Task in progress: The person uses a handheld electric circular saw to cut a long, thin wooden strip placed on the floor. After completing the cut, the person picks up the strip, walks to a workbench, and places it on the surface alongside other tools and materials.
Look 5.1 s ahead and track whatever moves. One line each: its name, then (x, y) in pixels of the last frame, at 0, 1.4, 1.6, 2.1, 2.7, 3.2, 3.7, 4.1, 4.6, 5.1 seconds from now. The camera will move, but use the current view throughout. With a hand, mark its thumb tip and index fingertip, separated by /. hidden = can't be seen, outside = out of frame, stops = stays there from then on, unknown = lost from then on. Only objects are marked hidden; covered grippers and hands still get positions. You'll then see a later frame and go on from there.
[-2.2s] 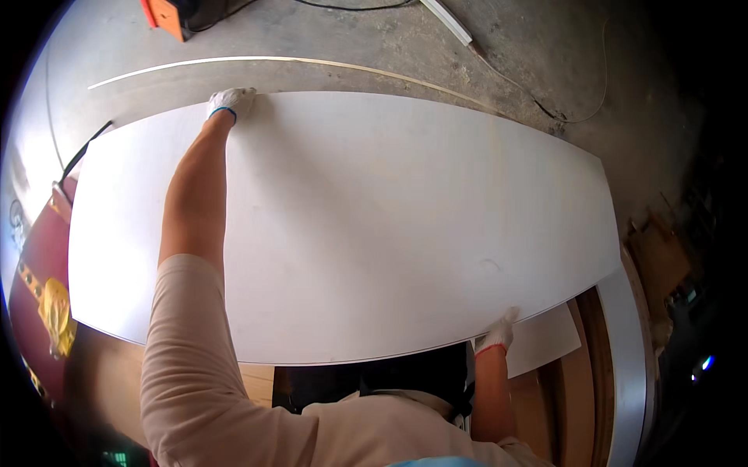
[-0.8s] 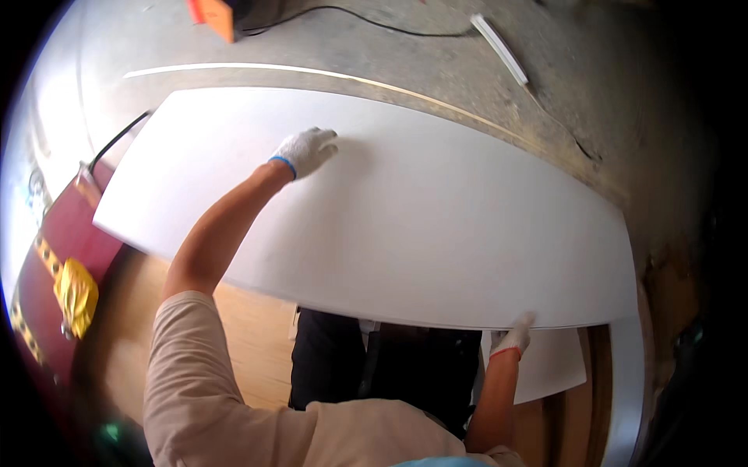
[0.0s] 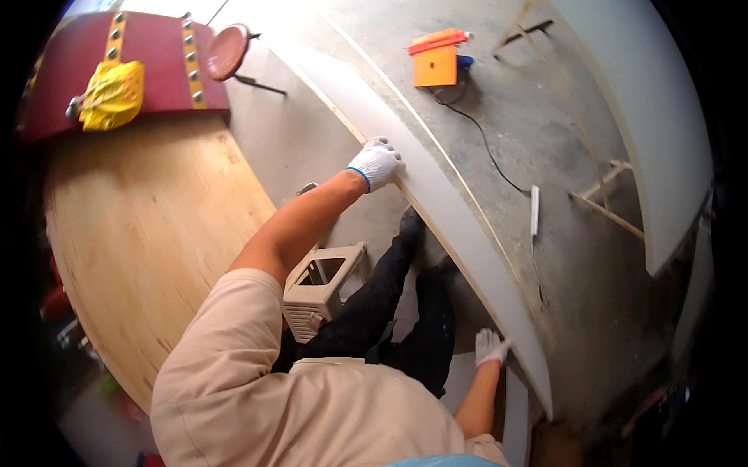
long white laminated board: (427, 193) (395, 109) (396, 106) (437, 181) (396, 120) (405, 98) (395, 112) (401, 109) (402, 151) (428, 151)
blue circular saw with orange base: (438, 62) (438, 62) (438, 62) (438, 62) (438, 62) (438, 62) (437, 61) (435, 52) (388, 10) outside
left hand: (391, 174)/(397, 170) (307, 66)/(322, 66) (310, 68)/(321, 69) (309, 69)/(321, 74) (311, 59)/(333, 58) (441, 48)/(451, 47) (460, 64)/(461, 58) (459, 52)/(461, 49) outside outside
right hand: (511, 334)/(493, 329) (441, 210)/(447, 203) (415, 196)/(428, 195) (284, 105)/(293, 115) (353, 79)/(357, 100) (343, 93)/(337, 109) (332, 94)/(322, 100) (338, 85)/(340, 97) (351, 83)/(353, 100) (339, 65)/(346, 80)

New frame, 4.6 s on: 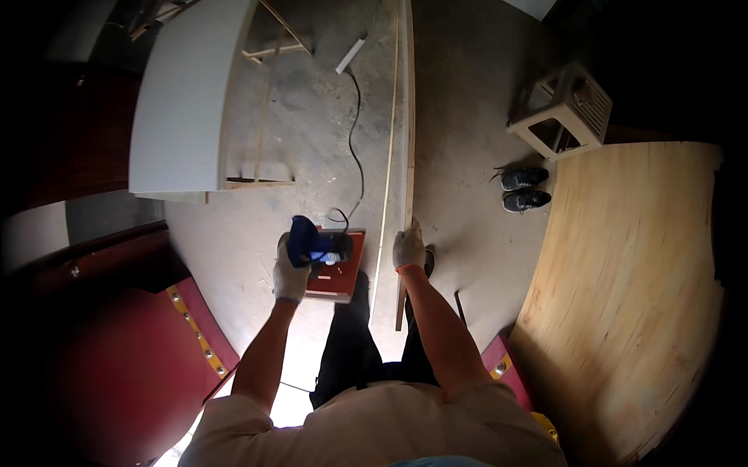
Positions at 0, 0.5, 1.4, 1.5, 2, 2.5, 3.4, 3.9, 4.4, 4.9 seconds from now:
long white laminated board: (407, 140) (391, 131) (291, 224) (278, 244) (278, 244) (343, 235) (380, 182) (348, 220) (351, 261) (351, 261)
blue circular saw with orange base: (325, 257) (324, 308) (303, 279) (319, 271) (377, 286) (525, 229) (447, 281) (487, 230) (495, 219) (477, 284)
left hand: (309, 259)/(291, 236) (304, 312)/(288, 296) (315, 316)/(309, 287) (325, 322)/(329, 294) (395, 355)/(408, 341) (385, 304)/(381, 274) (427, 200)/(429, 188) (428, 304)/(432, 291) (386, 365)/(391, 353) (373, 291)/(362, 295)
right hand: (400, 230)/(412, 219) (397, 256)/(404, 243) (359, 227)/(355, 256) (375, 222)/(353, 250) (453, 275)/(428, 301) (583, 285)/(543, 256) (548, 410)/(482, 373) (616, 310)/(543, 304) (586, 266)/(540, 267) (503, 321)/(486, 323)

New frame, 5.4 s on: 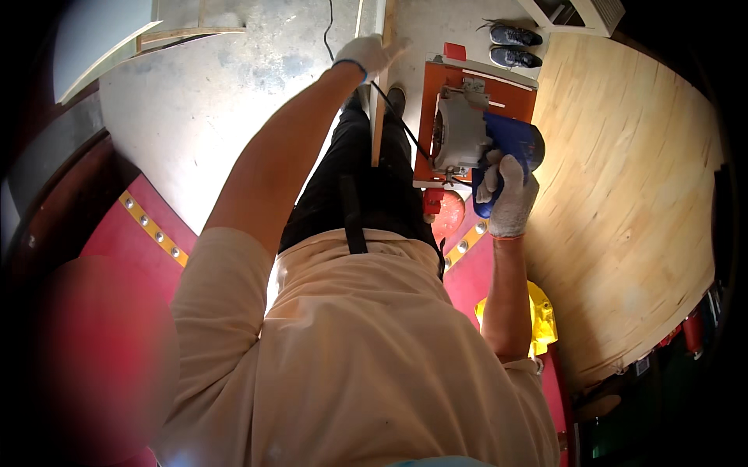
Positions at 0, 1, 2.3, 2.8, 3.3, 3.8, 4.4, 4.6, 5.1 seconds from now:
long white laminated board: (379, 53) (379, 105) (377, 123) (374, 124) (372, 126) (368, 126) (365, 130) (364, 125) (356, 149)
blue circular saw with orange base: (473, 132) (409, 203) (410, 200) (409, 199) (405, 200) (403, 202) (399, 202) stops
left hand: (405, 44)/(378, 43) (401, 25)/(392, 20) (408, 28)/(407, 32) (407, 32)/(407, 34) (405, 34)/(407, 36) (398, 40)/(405, 43) (380, 49)/(386, 64) (372, 53)/(392, 65) (359, 80)/(378, 84)
right hand: (506, 155)/(490, 159) (420, 233)/(413, 229) (416, 226)/(418, 224) (419, 222)/(418, 228) (421, 224)/(418, 235) stops

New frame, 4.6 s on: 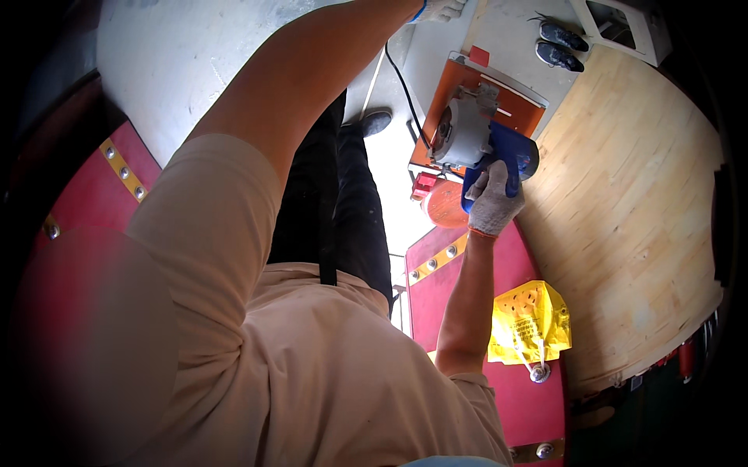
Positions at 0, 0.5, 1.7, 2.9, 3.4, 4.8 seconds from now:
long white laminated board: (435, 44) (428, 57) (414, 31) (393, 79) (415, 19) outside
blue circular saw with orange base: (475, 128) (477, 124) (474, 130) (484, 132) (501, 130) (529, 71)
left hand: outside/(474, 5) outside/(457, 14) (401, 44)/(428, 55) (402, 97)/(407, 94) (408, 96)/(414, 100) (428, 182)/(420, 167)
right hand: (497, 162)/(488, 172) (501, 155)/(489, 173) (512, 148)/(494, 173) (515, 141)/(503, 138) (523, 144)/(510, 143) (562, 84)/(543, 89)

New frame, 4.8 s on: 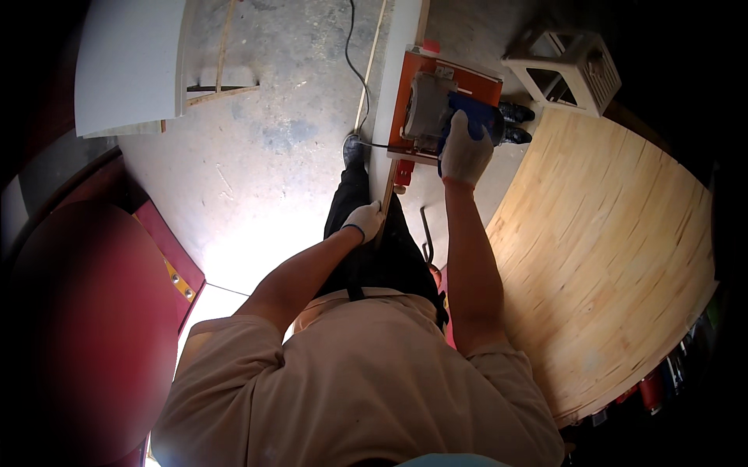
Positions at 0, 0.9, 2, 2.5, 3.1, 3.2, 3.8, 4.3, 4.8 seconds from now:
long white laminated board: (395, 64) (393, 54) (403, 3) outside outside outside (401, 13) outside outside
blue circular saw with orange base: (442, 110) (455, 35) (465, 2) outside outside outside outside outside outside
left hand: (383, 211)/(379, 202) (391, 165)/(386, 158) (395, 123)/(390, 125) (409, 94)/(406, 97) (401, 97)/(398, 99) (402, 98)/(397, 100) (396, 99)/(391, 103) (411, 18)/(410, 18) (414, 5)/(421, 5)
right hand: (461, 113)/(456, 124) (480, 23)/(474, 44) outside/(474, 8) outside/(487, 13) outside outside outside outside outside

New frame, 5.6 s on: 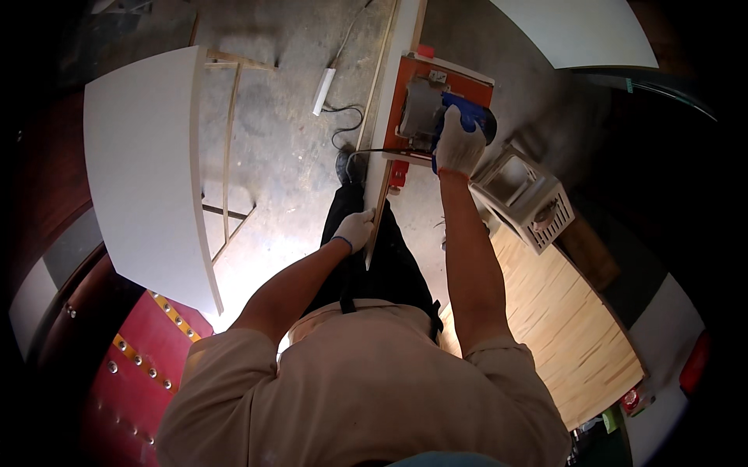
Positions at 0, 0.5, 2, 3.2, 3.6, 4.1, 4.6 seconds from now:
long white laminated board: (382, 128) (385, 103) (397, 52) (395, 41) (396, 11) outside outside
blue circular saw with orange base: (438, 112) (444, 65) (454, 38) outside outside outside outside
left hand: (370, 223)/(373, 211) (369, 222)/(373, 213) (390, 132)/(393, 121) (386, 121)/(390, 117) (396, 39)/(400, 34) (398, 40)/(404, 34) (400, 27)/(404, 29)
right hand: (454, 110)/(448, 119) (466, 57)/(458, 73) (470, 39)/(465, 51) outside outside outside outside

